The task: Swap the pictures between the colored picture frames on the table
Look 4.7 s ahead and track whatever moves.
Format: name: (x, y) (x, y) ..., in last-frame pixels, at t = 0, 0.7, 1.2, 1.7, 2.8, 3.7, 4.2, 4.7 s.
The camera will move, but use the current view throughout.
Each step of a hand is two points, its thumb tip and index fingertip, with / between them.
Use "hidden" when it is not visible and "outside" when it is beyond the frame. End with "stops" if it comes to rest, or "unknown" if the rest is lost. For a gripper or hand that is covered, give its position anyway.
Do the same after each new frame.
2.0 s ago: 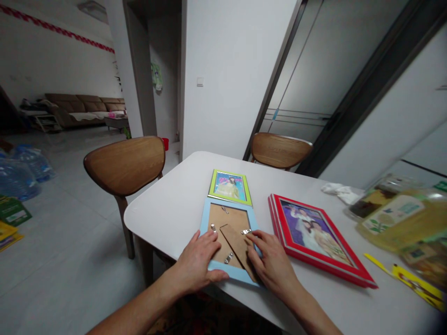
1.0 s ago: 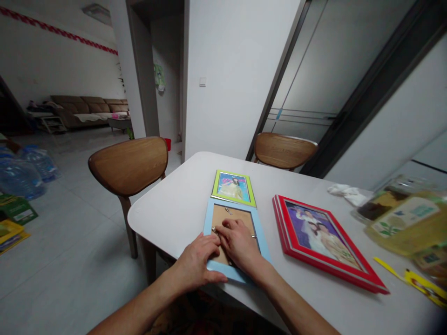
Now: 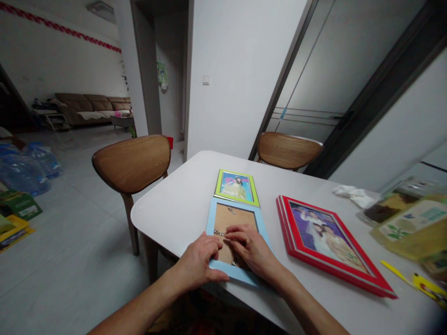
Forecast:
light blue picture frame: (237, 239) (236, 239) (235, 239) (235, 241) (237, 243) (275, 219) (332, 230) (329, 236)
left hand: (228, 285)/(218, 264) (227, 284)/(218, 263) (226, 283)/(218, 264) (226, 285)/(218, 266) (238, 296)/(231, 263) (289, 256)/(272, 230) (315, 250)/(302, 230) (258, 213)/(250, 195)
right hand: (230, 240)/(222, 240) (241, 233)/(232, 227) (231, 207)/(233, 211) (231, 208)/(233, 211) (235, 204)/(235, 210) (278, 233)/(270, 220) (366, 236)/(364, 228) (315, 223)/(306, 212)

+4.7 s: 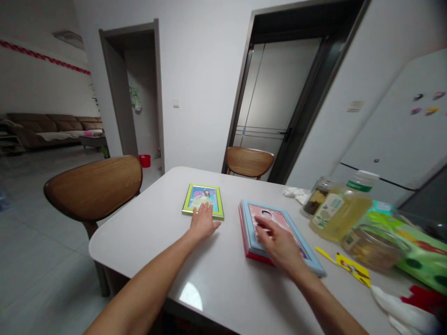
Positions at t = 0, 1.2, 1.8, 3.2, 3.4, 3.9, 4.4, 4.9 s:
lime green picture frame: (203, 200) (198, 223) (189, 240) (196, 239) stops
picture of girl in yellow dress: (203, 198) (198, 222) (189, 236) hidden hidden hidden hidden hidden
left hand: (220, 224)/(213, 208) (213, 264)/(206, 243) (215, 280)/(207, 266) (192, 270)/(181, 234) (187, 265)/(178, 232) stops

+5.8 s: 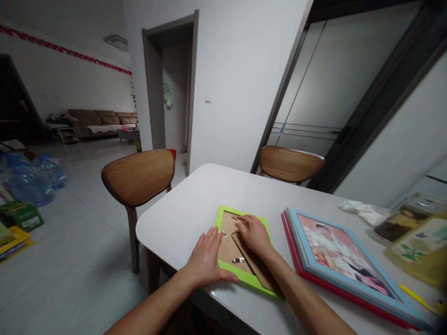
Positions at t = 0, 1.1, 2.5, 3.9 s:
lime green picture frame: (246, 248) (252, 233) (246, 239) (245, 243)
brown backing board with stand: (244, 248) (225, 234) (184, 225) (184, 225)
picture of girl in yellow dress: hidden (252, 224) (243, 226) (213, 230)
left hand: (237, 283)/(222, 234) (210, 226)/(211, 230) (261, 257)/(258, 232) (206, 252)/(211, 233)
right hand: (240, 223)/(237, 219) (243, 242)/(239, 234) (263, 231)/(272, 217) (236, 236)/(236, 222)

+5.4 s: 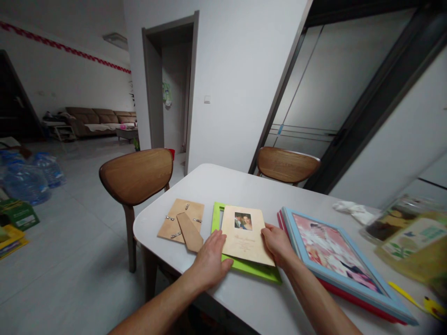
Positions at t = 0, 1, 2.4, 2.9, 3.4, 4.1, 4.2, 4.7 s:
lime green picture frame: (242, 242) (242, 242) (236, 235) (235, 234) (236, 235) (237, 238) stops
brown backing board with stand: (182, 222) (184, 223) (238, 234) (235, 231) (237, 233) (236, 236) stops
left hand: (229, 261)/(226, 235) (180, 245)/(177, 223) (230, 254)/(229, 247) (231, 267)/(229, 255) (229, 268)/(228, 256) stops
right hand: (259, 231)/(250, 222) (220, 232)/(222, 223) (252, 254)/(248, 242) (240, 260)/(232, 250) (250, 241)/(246, 234) (255, 237)/(249, 230) (253, 235)/(247, 231) (258, 239)/(251, 236)

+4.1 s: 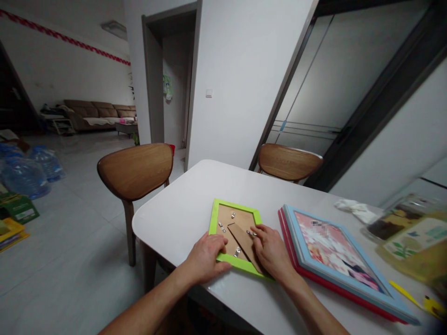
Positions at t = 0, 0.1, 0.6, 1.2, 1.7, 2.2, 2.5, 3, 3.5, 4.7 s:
lime green picture frame: (237, 235) (235, 235) (238, 237) (238, 235) (237, 237) (236, 235) (239, 238) (238, 237) (242, 223) (338, 245)
brown backing board with stand: (237, 234) (235, 234) (238, 236) (238, 231) (236, 237) (234, 235) (239, 238) (238, 236) (244, 222) hidden
left hand: (229, 267)/(227, 255) (228, 266)/(226, 255) (229, 268)/(227, 256) (228, 267)/(225, 256) (228, 268)/(224, 254) (228, 268)/(224, 254) (228, 268)/(223, 254) (230, 272)/(226, 254) (234, 256)/(230, 250) (316, 259)/(311, 239)
right hand: (256, 235)/(250, 228) (253, 232)/(248, 228) (259, 237)/(252, 234) (224, 230)/(218, 229) (233, 214)/(231, 214) (234, 206)/(235, 208) (253, 223)/(251, 225) (264, 236)/(260, 230) (269, 235)/(256, 231) (382, 263)/(371, 254)

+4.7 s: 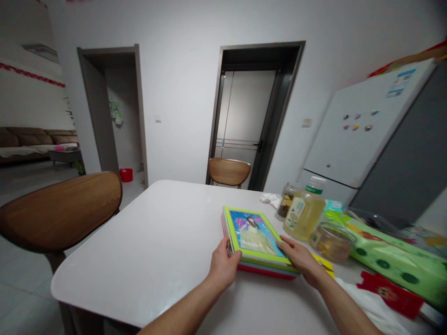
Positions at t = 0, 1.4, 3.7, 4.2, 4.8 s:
lime green picture frame: (255, 236) (199, 215) (197, 210) (199, 230) (203, 271)
picture of girl in yellow dress: (255, 234) (199, 213) (197, 209) hidden hidden
left hand: (240, 254)/(236, 238) (183, 231)/(172, 209) (187, 234)/(180, 221) unknown
right hand: (279, 241)/(276, 236) (199, 233)/(210, 208) (207, 218)/(216, 212) unknown

